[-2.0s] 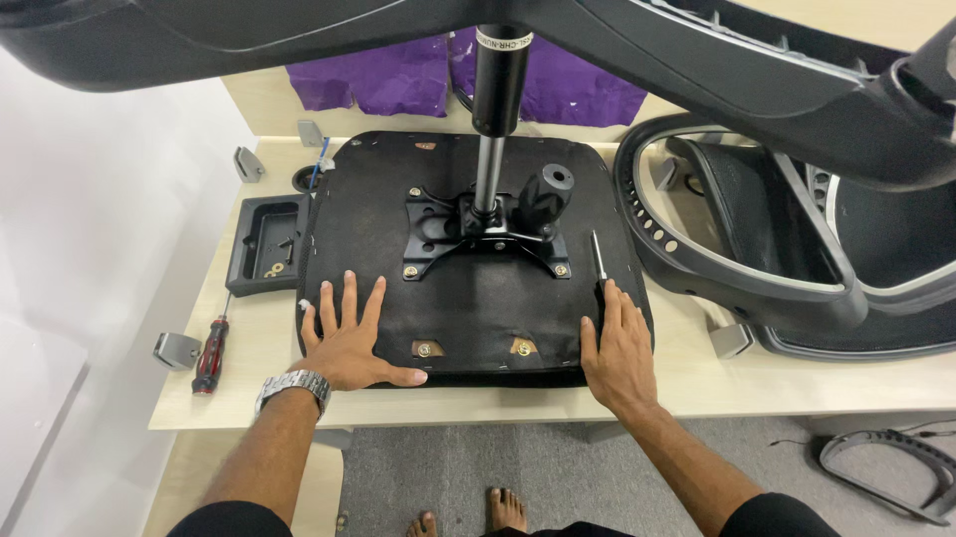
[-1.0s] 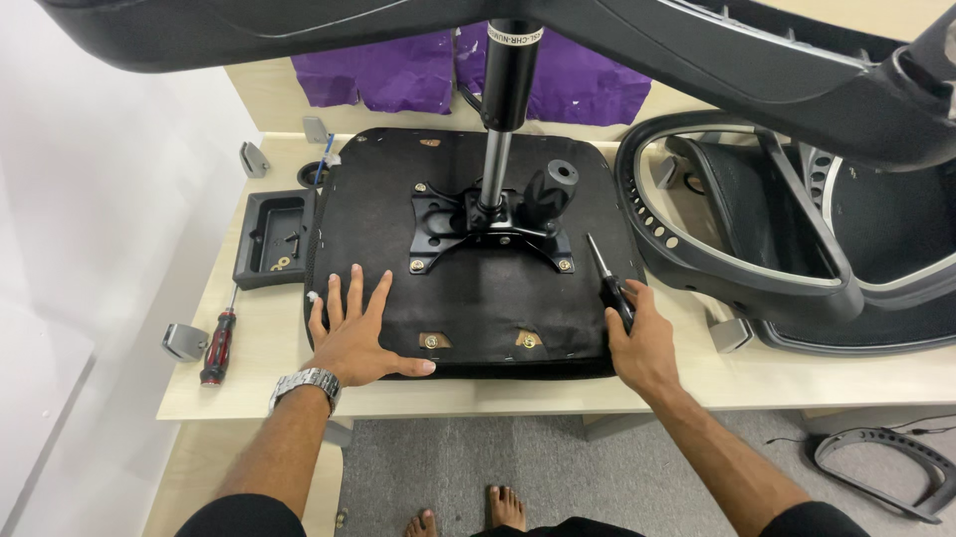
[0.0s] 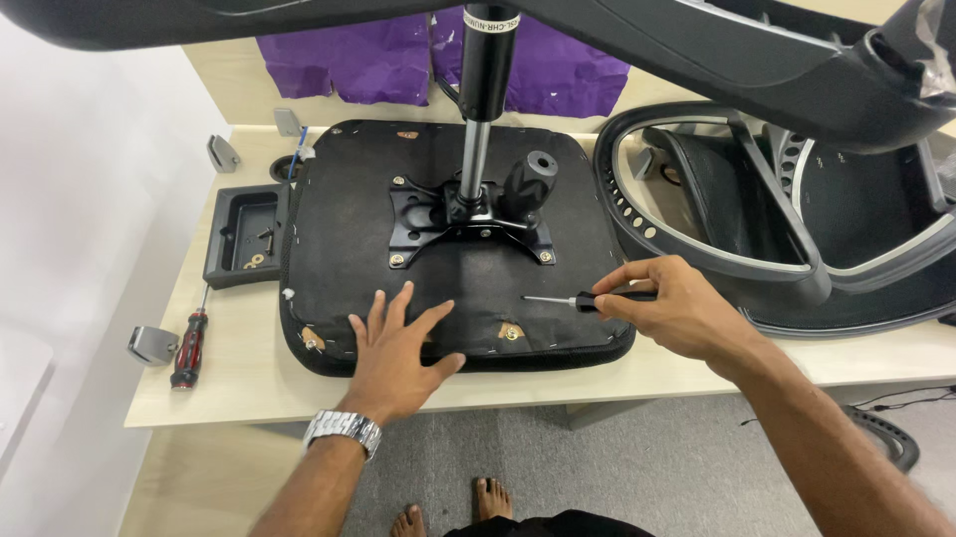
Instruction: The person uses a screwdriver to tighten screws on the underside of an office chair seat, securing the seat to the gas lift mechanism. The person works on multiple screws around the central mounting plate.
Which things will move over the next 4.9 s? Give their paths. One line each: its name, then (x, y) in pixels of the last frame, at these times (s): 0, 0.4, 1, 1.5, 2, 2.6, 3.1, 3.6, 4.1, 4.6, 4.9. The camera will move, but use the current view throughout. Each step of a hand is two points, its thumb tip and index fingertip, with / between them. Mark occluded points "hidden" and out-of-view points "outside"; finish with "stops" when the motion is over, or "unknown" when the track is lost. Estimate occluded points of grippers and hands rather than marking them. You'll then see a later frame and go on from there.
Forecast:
black-handled screwdriver: (586, 301) (577, 321) (561, 311) (562, 310) (560, 309) (553, 303) (523, 299) (523, 308) (548, 292) stops
left hand: (464, 364)/(449, 308) (465, 385)/(455, 306) (459, 398)/(455, 307) stops
right hand: (602, 306)/(598, 293) (588, 321)/(589, 309) (577, 315)/(574, 306) (576, 311)/(572, 302) (575, 312)/(573, 302) (566, 306)/(564, 297) (549, 297)/(562, 293) (539, 298)/(537, 291) (538, 277)/(560, 263) (540, 309)/(544, 292) (519, 308)/(522, 274)

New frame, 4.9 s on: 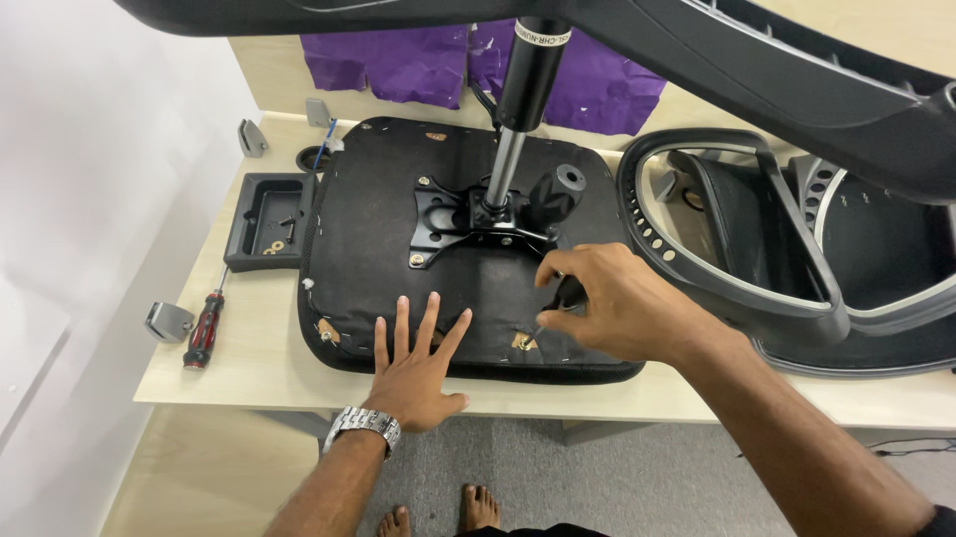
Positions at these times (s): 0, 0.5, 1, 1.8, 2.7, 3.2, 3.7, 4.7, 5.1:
black-handled screwdriver: (556, 306) (559, 303) (553, 302) (543, 290) (549, 309) (548, 304) (543, 304) (532, 306) (530, 300)
right hand: (534, 321)/(539, 287) (556, 303)/(569, 288) (537, 256)/(547, 250) (542, 257)/(541, 238) (539, 248)/(532, 292) (538, 268)/(541, 279) (535, 272)/(547, 278) (520, 273)/(534, 277) (497, 268)/(553, 278)

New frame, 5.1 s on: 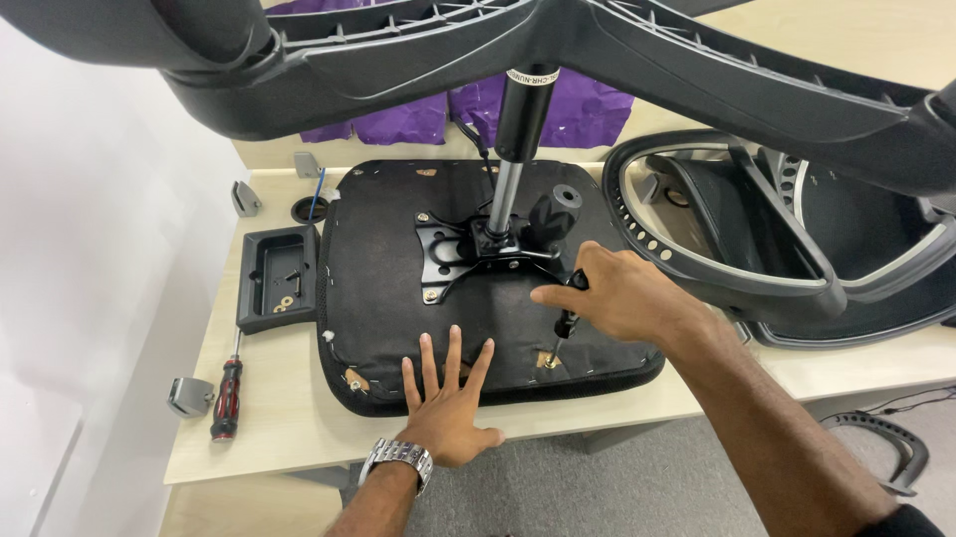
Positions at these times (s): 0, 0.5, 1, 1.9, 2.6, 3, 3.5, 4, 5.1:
black-handled screwdriver: (566, 321) (586, 314) (579, 312) (583, 328) (580, 312) (579, 307) (586, 310) stops
right hand: (532, 295)/(582, 296) (564, 328)/(567, 301) (577, 297)/(591, 280) (553, 300)/(592, 298) (574, 276)/(580, 260) (584, 272)/(581, 246) (589, 274)/(592, 261) (591, 279)/(579, 250) (592, 275)/(596, 239)

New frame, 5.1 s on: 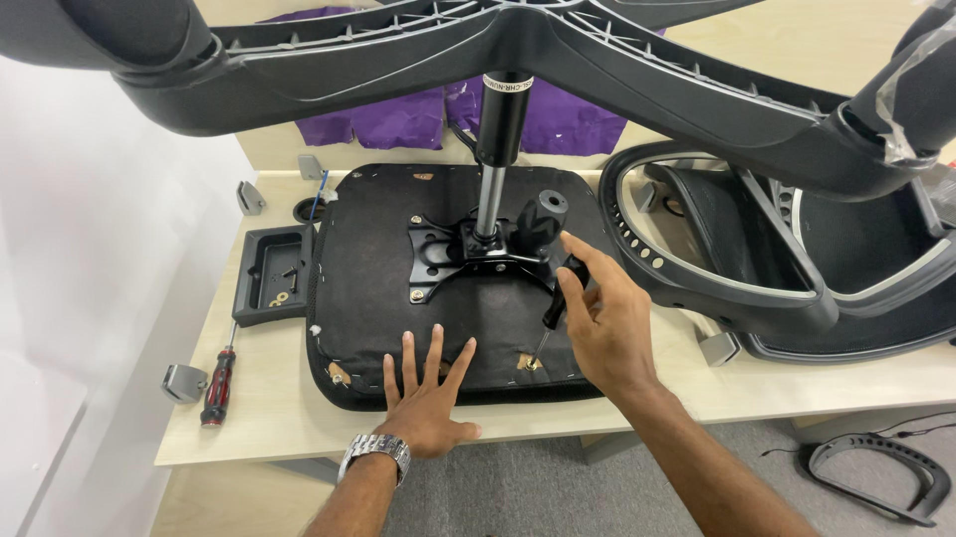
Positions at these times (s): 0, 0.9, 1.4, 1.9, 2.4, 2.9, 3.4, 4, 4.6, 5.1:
black-handled screwdriver: (554, 313) (555, 321) (560, 318) (568, 316) (559, 326) (562, 333) (561, 327) (555, 319) stops
left hand: (478, 438)/(471, 341) (479, 437)/(470, 342) (477, 418)/(467, 349) (431, 376)/(373, 323) stops
right hand: (560, 275)/(566, 239) (566, 279)/(556, 279) (564, 296)/(573, 258) (567, 289)/(584, 299) (559, 317)/(568, 315) (563, 329)/(590, 315) (582, 327)/(552, 306) (565, 317)/(558, 305) (549, 292)/(556, 301) (533, 292)/(564, 298)

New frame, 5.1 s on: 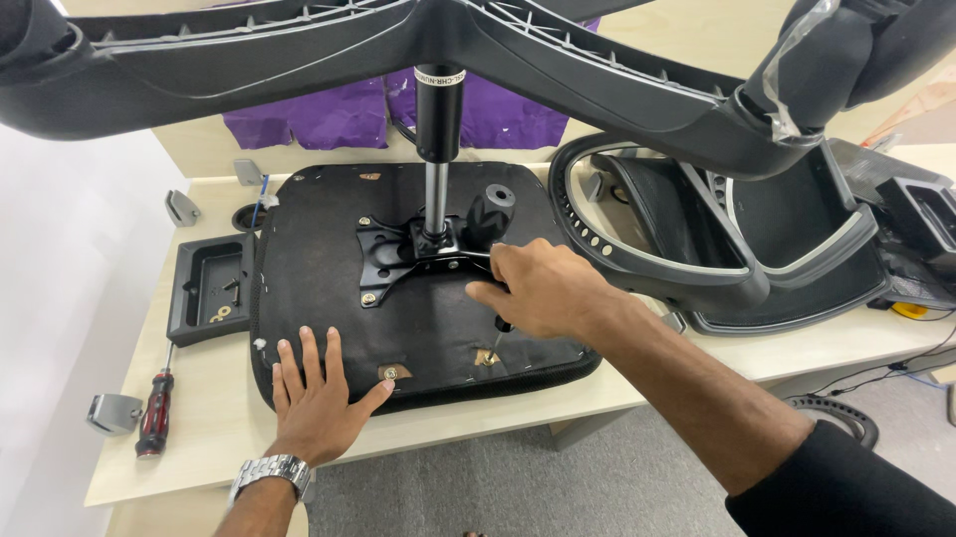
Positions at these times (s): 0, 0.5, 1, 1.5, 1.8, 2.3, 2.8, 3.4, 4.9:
black-handled screwdriver: (503, 322) (510, 326) (512, 329) (514, 328) (518, 333) (515, 333) (517, 337) (515, 335) (498, 322)
right hand: (481, 293)/(513, 297) (512, 321)/(516, 314) (500, 331)/(511, 309) (531, 326)/(508, 302) (525, 308)/(528, 307) (516, 309)/(513, 280) (520, 328)/(547, 325) (520, 326)/(554, 320) (501, 329)/(507, 314)

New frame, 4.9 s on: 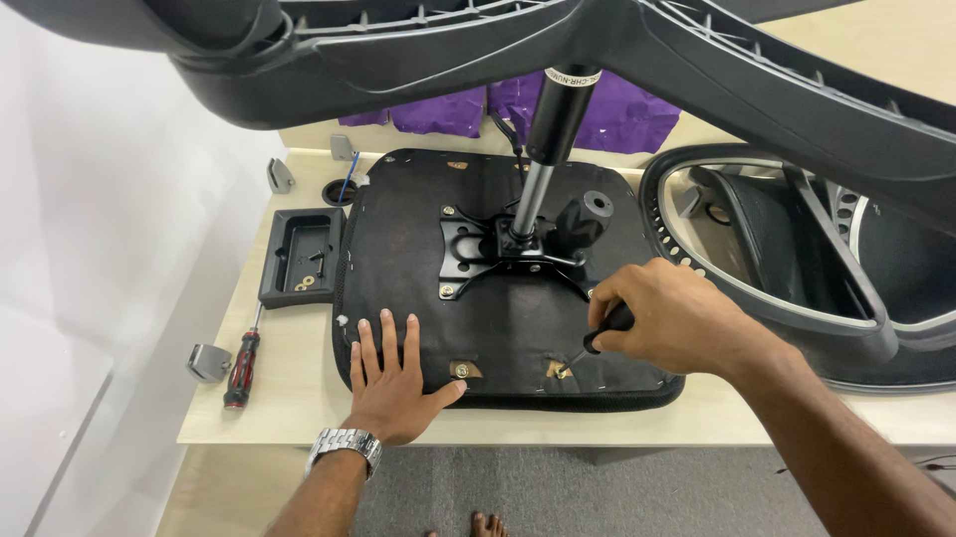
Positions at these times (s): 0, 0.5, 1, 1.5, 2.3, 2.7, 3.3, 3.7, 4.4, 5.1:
black-handled screwdriver: (596, 339) (607, 345) (605, 348) (602, 349) (612, 337) (608, 339) (624, 328) (611, 336) (617, 342) (606, 336)
left hand: (461, 388)/(409, 320) (463, 388)/(409, 319) (464, 386)/(410, 319) (464, 389)/(409, 319) (464, 390)/(409, 320) (470, 390)/(412, 320) (547, 431)/(519, 331) (538, 430)/(516, 332) stops
right hand: (600, 347)/(606, 331) (592, 370)/(607, 344) (606, 338)/(620, 322) (566, 330)/(590, 316) (599, 343)/(603, 331) (596, 285)/(597, 248) (597, 330)/(621, 319) (609, 293)/(620, 287) (617, 281)/(635, 287) (634, 283)/(593, 285)

